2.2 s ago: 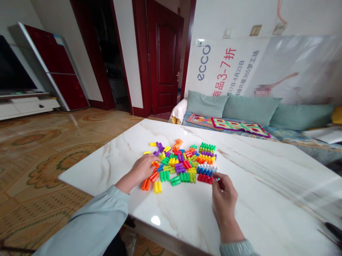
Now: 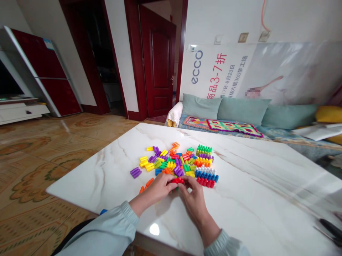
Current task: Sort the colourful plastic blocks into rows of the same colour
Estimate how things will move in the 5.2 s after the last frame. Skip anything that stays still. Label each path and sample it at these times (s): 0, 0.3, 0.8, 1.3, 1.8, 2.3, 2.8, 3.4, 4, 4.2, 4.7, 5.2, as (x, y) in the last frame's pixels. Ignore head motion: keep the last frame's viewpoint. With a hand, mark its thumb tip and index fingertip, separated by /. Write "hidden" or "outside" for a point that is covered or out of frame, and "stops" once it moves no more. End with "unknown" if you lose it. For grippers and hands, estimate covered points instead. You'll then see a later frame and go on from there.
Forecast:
red plastic block: (178, 181) (181, 178) (175, 185) (175, 184) (177, 181) (213, 179) (201, 187) stops
red plastic block: hidden hidden hidden hidden (170, 174) (194, 204) (184, 189) (185, 189) (189, 188) (218, 180) (208, 190) (207, 191)
left hand: (178, 185)/(176, 190) (181, 180)/(179, 188) (170, 163)/(177, 157) (172, 157)/(180, 156) (172, 175)/(174, 171) (197, 208)/(199, 207) (185, 193)/(187, 194) (186, 190)/(187, 190) (186, 189)/(189, 187) (191, 201)/(194, 193) (194, 213)/(199, 197) (193, 210)/(198, 199)
right hand: (180, 184)/(179, 181) (182, 181)/(181, 181) (177, 185)/(177, 188) (176, 186)/(176, 187) (178, 183)/(177, 182) (215, 181)/(215, 178) (204, 187)/(203, 185) (200, 190)/(197, 184) (195, 190)/(191, 188) (218, 183)/(217, 181) (212, 190)/(210, 186) (233, 167)/(230, 163)

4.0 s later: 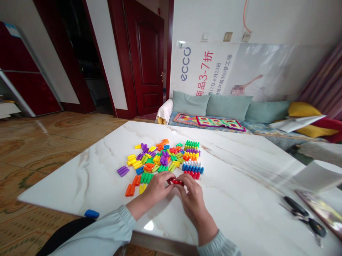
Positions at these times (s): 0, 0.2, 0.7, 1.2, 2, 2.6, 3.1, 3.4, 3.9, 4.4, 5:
red plastic block: (176, 182) (203, 172) (195, 182) stops
left hand: (174, 183)/(177, 181) (178, 193)/(181, 186) (182, 205)/(186, 190) (181, 202)/(185, 192) stops
right hand: (182, 183)/(178, 182) (203, 175)/(203, 173) (199, 182)/(197, 179) (216, 159)/(214, 156) (209, 162)/(206, 158) (208, 161)/(203, 161) (206, 161)/(201, 160) unknown

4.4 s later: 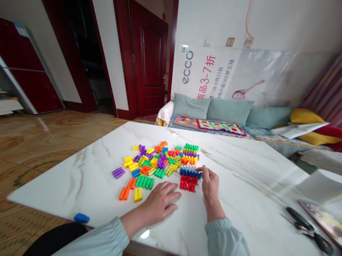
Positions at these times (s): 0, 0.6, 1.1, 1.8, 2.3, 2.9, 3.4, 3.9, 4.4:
red plastic block: (183, 186) (183, 186) (183, 186) (183, 186) (174, 182) hidden hidden hidden hidden
red plastic block: (191, 188) (191, 188) (191, 188) (191, 188) (179, 182) hidden hidden hidden hidden
row of blue blocks: (191, 173) (191, 173) (191, 173) (191, 173) (176, 171) (174, 180) stops
row of white blocks: (190, 168) (190, 168) (190, 168) (190, 168) (178, 164) (161, 165) stops
row of orange blocks: (188, 162) (188, 162) (188, 162) (188, 162) (190, 161) (191, 162) (184, 174) stops
row of green blocks: (191, 147) (191, 147) (191, 147) (191, 147) (191, 147) (186, 146) (177, 147) (177, 143) (175, 148)
left hand: (176, 207)/(182, 196) (176, 207)/(182, 196) (178, 208)/(182, 196) (150, 194)/(153, 176) (167, 204)/(170, 175) (171, 207)/(174, 177) (168, 198)/(171, 175) (168, 197)/(170, 176) (165, 196)/(169, 176)
right hand: (204, 165)/(197, 171) (202, 170)/(198, 181) (214, 169)/(206, 176) (212, 167)/(208, 164) (183, 166)/(185, 160) (192, 148)/(193, 148) (174, 154)/(177, 148) (172, 144)/(176, 140) (173, 151)/(172, 149)

